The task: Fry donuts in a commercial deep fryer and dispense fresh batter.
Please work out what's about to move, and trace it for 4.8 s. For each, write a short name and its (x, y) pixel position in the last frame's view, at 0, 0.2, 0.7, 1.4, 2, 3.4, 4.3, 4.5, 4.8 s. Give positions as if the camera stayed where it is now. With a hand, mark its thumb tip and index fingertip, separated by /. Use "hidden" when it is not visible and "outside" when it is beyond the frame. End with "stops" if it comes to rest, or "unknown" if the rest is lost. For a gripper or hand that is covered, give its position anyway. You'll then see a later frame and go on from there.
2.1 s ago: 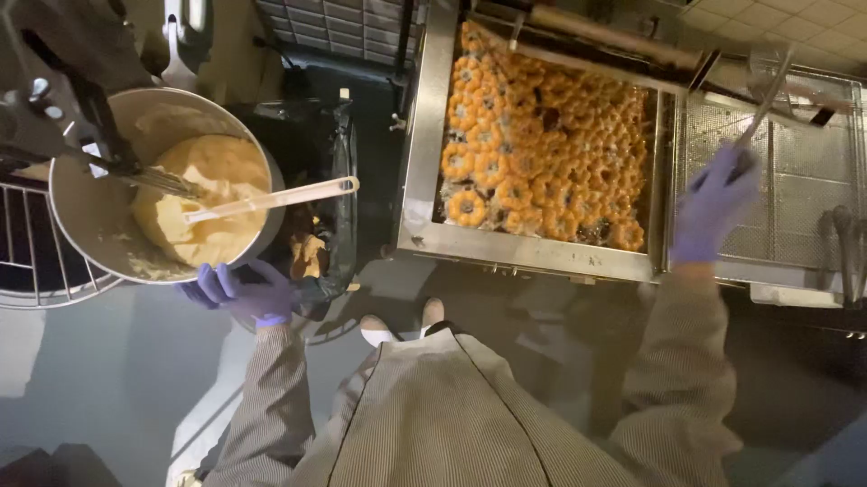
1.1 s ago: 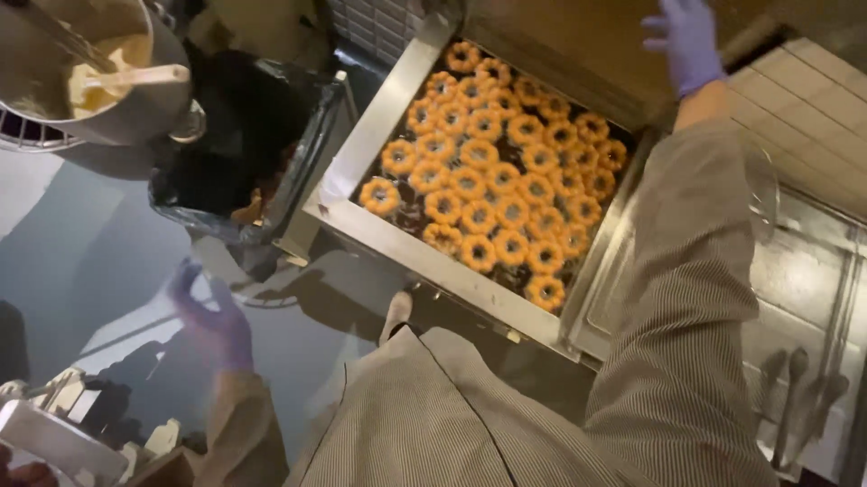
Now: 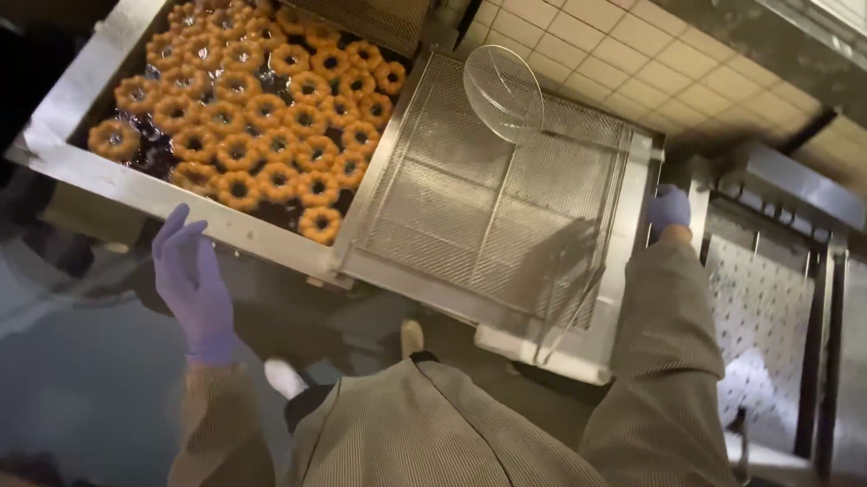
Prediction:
wire mesh skimmer: (505, 93) (505, 93) (477, 110) (430, 93) (363, 102) (338, 174) (299, 224) (298, 217) (314, 190)
batch of golden ring donuts: (251, 115) (251, 115) (251, 115) (251, 115) (251, 115) (278, 141) (243, 155) (245, 155) (255, 150)
left hand: (205, 243)/(204, 226) (216, 254)/(212, 235) (201, 303)/(195, 284) (168, 326)/(161, 307) (80, 401)/(82, 373) (168, 60)/(169, 63) (87, 292)/(92, 264) (85, 291)/(90, 265) (81, 289)/(87, 262)
right hand: (647, 191)/(655, 187) (631, 184)/(633, 170) (619, 189)/(627, 168) (538, 215)/(530, 209) (433, 212)/(438, 210) (413, 283)/(409, 289) (406, 301)/(405, 310) (409, 297)/(409, 306) (415, 298)/(413, 306)

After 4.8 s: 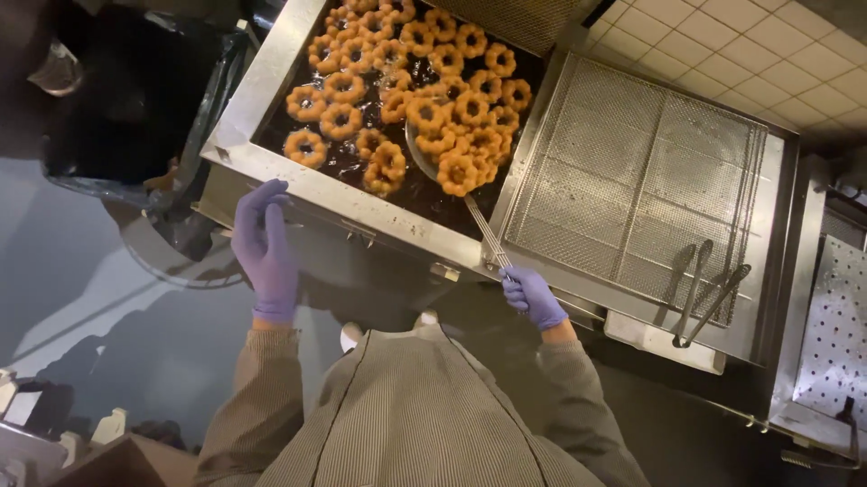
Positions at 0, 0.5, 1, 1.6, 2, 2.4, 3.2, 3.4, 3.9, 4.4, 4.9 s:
wire mesh skimmer: (447, 146) (606, 141) (491, 99) (445, 144) (483, 116) (478, 112) (510, 100) (498, 93) (397, 153) (356, 127) (536, 102)
batch of golden ring donuts: (413, 101) (409, 91) (414, 88) (411, 87) (408, 87) (412, 88) (662, 162) (662, 162) (662, 162) (662, 162) (639, 149)
left hand: (272, 207)/(278, 185) (279, 207)/(289, 186) (311, 200)/(317, 181) (284, 231)/(288, 207) (257, 263)/(257, 240) (272, 249)/(273, 225) (312, 221)/(319, 200) (294, 231)/(300, 208) (231, 255)/(235, 234) (226, 256)/(230, 233) (299, 226)/(307, 204)
right hand: (506, 269)/(504, 276) (580, 257)/(582, 264) (533, 244)/(539, 256) (499, 246)/(501, 253) (499, 200)/(503, 204) (501, 226)/(499, 232) (543, 241)/(543, 248) (517, 222)/(515, 231) (467, 257)/(465, 261) (426, 234)/(428, 240) (538, 246)/(532, 249)

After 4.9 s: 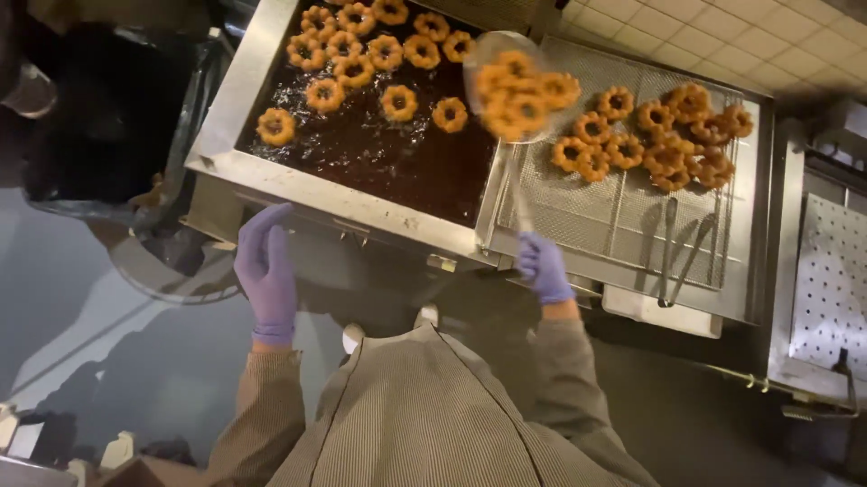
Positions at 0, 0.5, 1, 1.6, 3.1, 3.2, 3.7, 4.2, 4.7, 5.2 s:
wire mesh skimmer: (515, 88) (466, 90) (416, 125) (460, 72) (547, 82) (565, 79) (435, 108) (312, 114) (351, 91) (588, 97)
batch of golden ring donuts: (623, 129) (641, 134) stops
left hand: (276, 231)/(283, 208) (304, 213)/(310, 193) (238, 252)/(242, 232) (194, 312)/(196, 289) (305, 228)/(313, 209) (291, 235)/(297, 214) (246, 261)/(251, 241) (175, 311)/(177, 287) (181, 290)/(185, 270) (305, 224)/(314, 205)
right hand: (528, 235)/(523, 238) (515, 235)/(514, 243) (468, 220)/(467, 224) (467, 159)/(465, 159) (548, 218)/(551, 233) (556, 213)/(557, 224) (482, 212)/(490, 218) (380, 196)/(390, 201) (409, 206)/(410, 211) (558, 251)/(560, 258)

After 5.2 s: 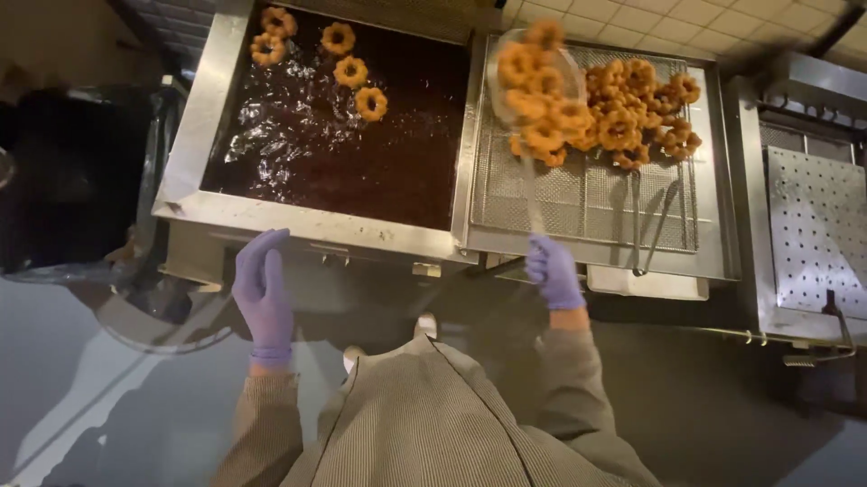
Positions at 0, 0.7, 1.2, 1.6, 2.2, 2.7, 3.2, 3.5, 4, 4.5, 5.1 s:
wire mesh skimmer: (534, 84) (582, 48) (420, 104) (332, 165) (341, 76) (290, 72) (425, 75) (649, 115) (714, 107) (711, 76) (670, 87)
batch of golden ring donuts: (596, 106) (582, 128) stops
left hand: (272, 254)/(278, 234) (262, 267)/(269, 247) (261, 267)/(267, 247) (231, 280)/(238, 260) (143, 355)/(145, 335) (122, 405)/(122, 383) (189, 271)/(196, 253) (273, 249)/(285, 233) (348, 241)/(356, 225) (458, 256)/(462, 241) (460, 255)/(465, 240)
right hand: (536, 236)/(538, 243) (568, 190)/(571, 200) (478, 228)/(476, 236) (442, 251)/(440, 258) (391, 150)/(389, 152) (342, 154)/(342, 158) (470, 208)/(464, 213) (625, 260)/(619, 268) (715, 254)/(709, 258) (741, 206)/(742, 211) (702, 224)/(704, 228)

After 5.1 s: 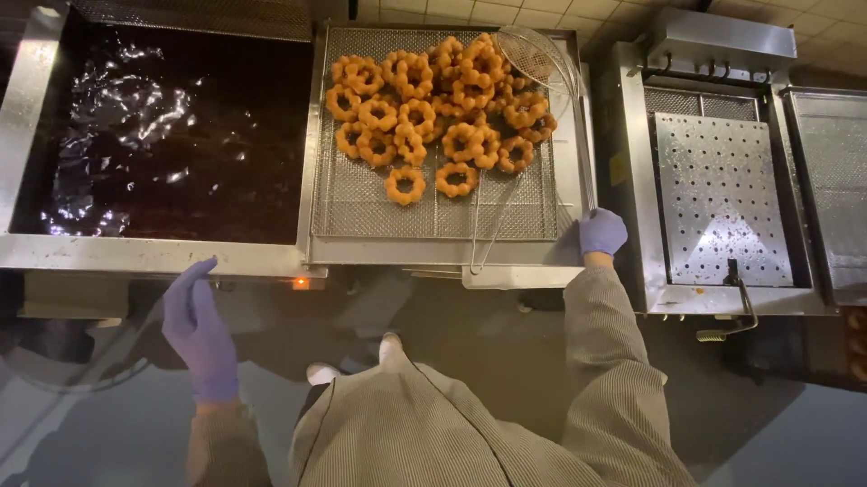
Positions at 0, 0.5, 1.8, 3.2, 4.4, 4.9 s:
wire mesh skimmer: (539, 61) (515, 75) stops
metal hand-crank batter dispenser: outside outside outside outside (59, 23) outside
left hand: (198, 285)/(208, 266) (216, 263)/(227, 245) outside outside outside (129, 77)/(121, 56)
right hand: (588, 211)/(592, 214) (478, 241)/(488, 250) (168, 268)/(146, 249) (66, 247)/(56, 234) (242, 171)/(260, 169) outside

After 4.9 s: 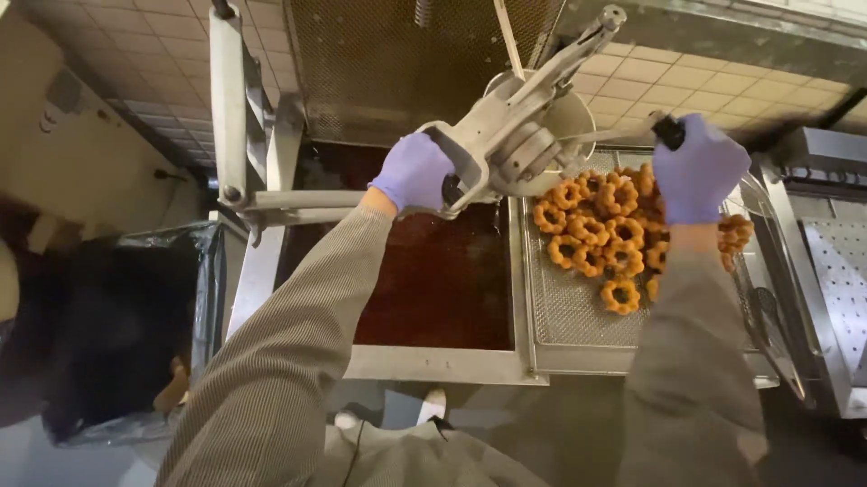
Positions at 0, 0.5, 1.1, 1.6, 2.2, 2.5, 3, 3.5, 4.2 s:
metal hand-crank batter dispenser: (531, 133) (516, 103) (505, 109) (501, 103) (481, 111) (468, 106) (428, 114) (400, 127) (368, 147)
long pale spatula: (509, 41) (487, 30) (472, 49) (464, 54) (454, 59) (431, 56) hidden hidden hidden
left hand: (445, 197)/(437, 178) (433, 179)/(425, 167) (424, 191)/(420, 183) (421, 188)/(412, 178) (402, 210)/(397, 202) (396, 206)/(389, 197) (374, 217)/(366, 210) (333, 249)/(324, 239) (315, 284)/(299, 276)
right hand: (668, 132)/(680, 136) (520, 207)/(533, 212) (662, 100)/(665, 95) (507, 210)/(522, 216) (626, 92)/(634, 98) (502, 210)/(513, 219) (571, 153)/(572, 141) (448, 224)/(466, 222) (540, 104)/(529, 101)

